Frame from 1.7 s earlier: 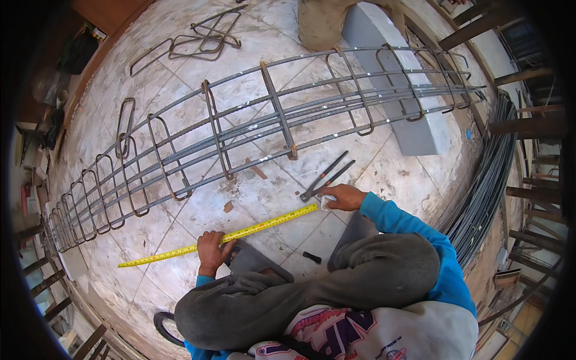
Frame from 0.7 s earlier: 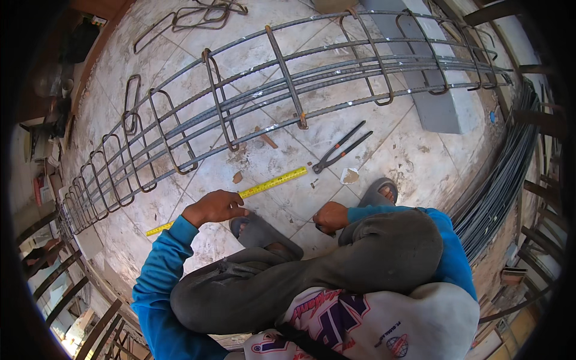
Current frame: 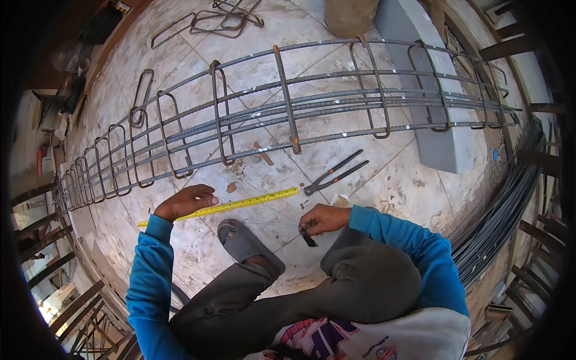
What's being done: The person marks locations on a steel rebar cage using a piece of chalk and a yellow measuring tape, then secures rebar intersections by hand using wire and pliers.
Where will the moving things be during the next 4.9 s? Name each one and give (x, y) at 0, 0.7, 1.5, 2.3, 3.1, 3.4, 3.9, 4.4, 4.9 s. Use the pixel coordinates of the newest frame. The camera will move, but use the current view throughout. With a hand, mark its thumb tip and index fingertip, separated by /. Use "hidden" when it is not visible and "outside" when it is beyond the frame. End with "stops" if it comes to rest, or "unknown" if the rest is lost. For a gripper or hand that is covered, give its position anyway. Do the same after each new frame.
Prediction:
small bundle of black tie wire: (308, 237) (295, 241) (276, 248) (299, 210) (304, 213) (305, 212) hidden hidden hidden
rectangular steel stirrup: (287, 99) (287, 99) (287, 99) (287, 99) (287, 99) (287, 99) (287, 98) (293, 95) (333, 88)
rectangular steel stirrup: (370, 87) (370, 87) (370, 87) (367, 83) (386, 86) (389, 85) (329, 85) stops
left hand: (217, 200)/(212, 191) (280, 218)/(288, 231) (253, 207)/(262, 206) (282, 181)/(288, 179) (300, 178)/(306, 177) (300, 177)/(305, 177) (325, 197)/(330, 198) (315, 191)/(321, 191) (322, 195)/(328, 196)
right hand: (310, 234)/(304, 233) (290, 202)/(284, 194) (261, 172)/(259, 170) (357, 85)/(362, 78) (392, 74)/(398, 73) (391, 71)/(397, 67) (280, 104)/(294, 98) (295, 89)/(297, 78) (332, 85)/(337, 68)

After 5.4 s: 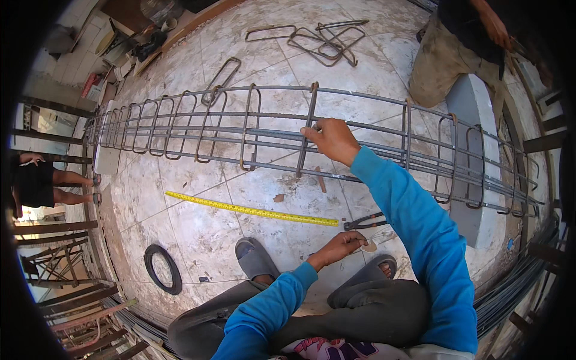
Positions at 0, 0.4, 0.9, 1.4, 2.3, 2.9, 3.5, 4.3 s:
small bundle of black tie wire: hidden hidden hidden (299, 251) (326, 224) (325, 217) (306, 216) (311, 216)
rectangular steel stirrup: (308, 129) (321, 129) (346, 133) stops
left hand: (364, 241)/(367, 244) (354, 236)/(358, 237) (352, 234)/(356, 235) (305, 210)/(310, 208) (300, 179)/(302, 175) (291, 176)/(292, 175) (301, 168)/(304, 164) (292, 157)/(297, 158)
right hand: (307, 132)/(320, 138) (323, 129)/(330, 137) (343, 130)/(348, 137) (342, 131)/(347, 138) (326, 173)/(329, 163) (303, 175)/(304, 171) (298, 157)/(303, 152) (304, 173)/(292, 139)

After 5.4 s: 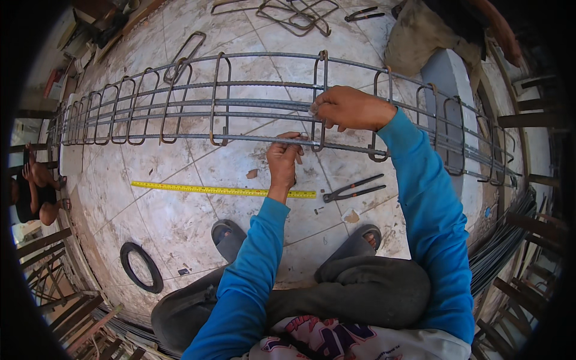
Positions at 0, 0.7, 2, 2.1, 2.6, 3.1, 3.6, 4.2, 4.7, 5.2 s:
small bundle of black tie wire: (293, 179) (304, 166) hidden hidden hidden hidden hidden hidden (302, 215) (305, 204)
rectangular steel stirrup: (320, 101) (321, 100) (329, 101) stops
left hand: (299, 141)/(299, 132) (300, 145)/(304, 140) (321, 149)/(323, 148) (320, 146)/(320, 152) (322, 146)/(322, 149) (325, 147)/(323, 151) (327, 146)/(325, 147) (324, 146)/(324, 150) (317, 166)/(317, 160) (308, 155)/(315, 165)
right hand: (314, 111)/(319, 119) (306, 127)/(314, 128) (326, 144)/(327, 146) (328, 137)/(332, 142) (340, 157)/(338, 150) (342, 132)/(346, 127) (334, 138)/(342, 136) (332, 138)/(338, 139) (322, 160)/(327, 161) (328, 148)/(315, 154)

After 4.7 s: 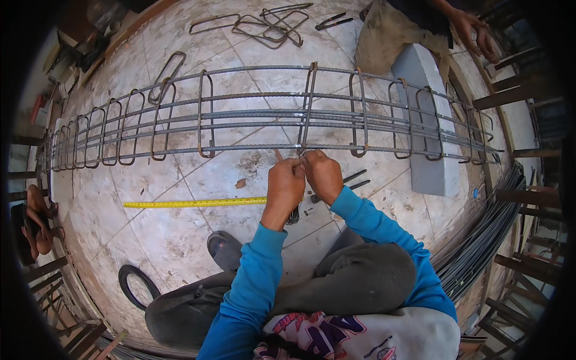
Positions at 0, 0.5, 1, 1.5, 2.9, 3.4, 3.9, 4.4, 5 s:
long-handled steel pliers: (347, 184) (347, 184) (347, 184) (339, 189) (310, 195) (314, 189) (308, 196) (310, 197) (316, 186)
small bundle of black tie wire: (292, 215) (294, 204) (296, 194) (277, 194) (281, 199) hidden hidden hidden hidden
left hand: (301, 167)/(300, 162) (292, 158)/(299, 167) (303, 151)/(303, 160) (295, 161)/(295, 168) (296, 173)/(295, 184) (287, 169)/(282, 174) (290, 156)/(291, 156) (276, 171)/(277, 172) (296, 119)/(306, 121)
right hand: (305, 162)/(310, 162) (309, 150)/(298, 157) (335, 215)/(335, 211) (345, 203)/(345, 190) (299, 203)/(291, 216) (307, 202)/(305, 211) (303, 210)/(298, 206) (305, 213)/(297, 205) (315, 202)/(316, 194)

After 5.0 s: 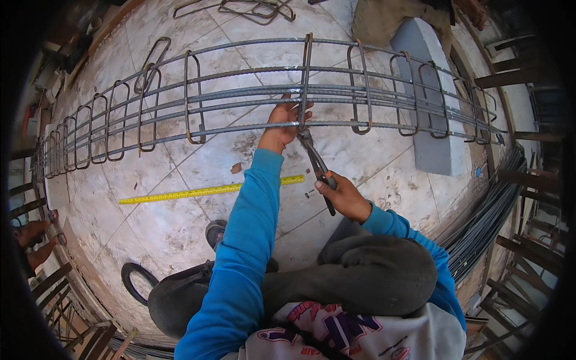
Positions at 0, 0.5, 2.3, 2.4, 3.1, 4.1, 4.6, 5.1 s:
left hand: (292, 95)/(303, 97) (298, 102)/(302, 102) stops
right hand: (317, 184)/(317, 175) (330, 179)/(313, 194) (331, 196)/(327, 195) (332, 194)/(326, 196) (342, 172)/(324, 191) (340, 176)/(323, 193) (330, 193)/(321, 187) (331, 183)/(316, 194)

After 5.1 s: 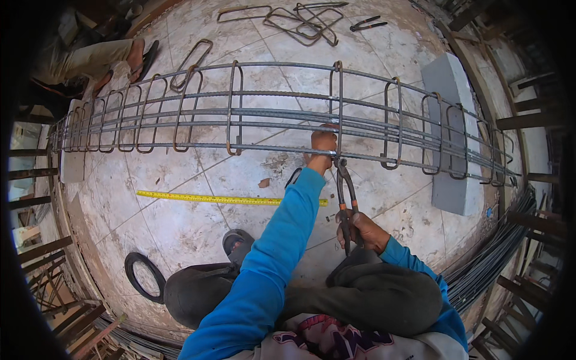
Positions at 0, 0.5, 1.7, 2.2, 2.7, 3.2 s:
long-handled steel pliers: (347, 202) (356, 199) (376, 197) stops
small bundle of black tie wire: (293, 177) (293, 177) (293, 177) (297, 176) (308, 173) (207, 87)
left hand: (333, 130)/(339, 126) (329, 132)/(334, 126) (317, 159)/(312, 165) (298, 183)/(290, 178) (332, 161)/(343, 147) (217, 97)/(220, 88)
right hand: (356, 212)/(339, 220) (369, 211)/(342, 206) (371, 205)/(373, 195) (336, 199)/(335, 192) (351, 113)/(332, 120) (224, 49)/(241, 71)

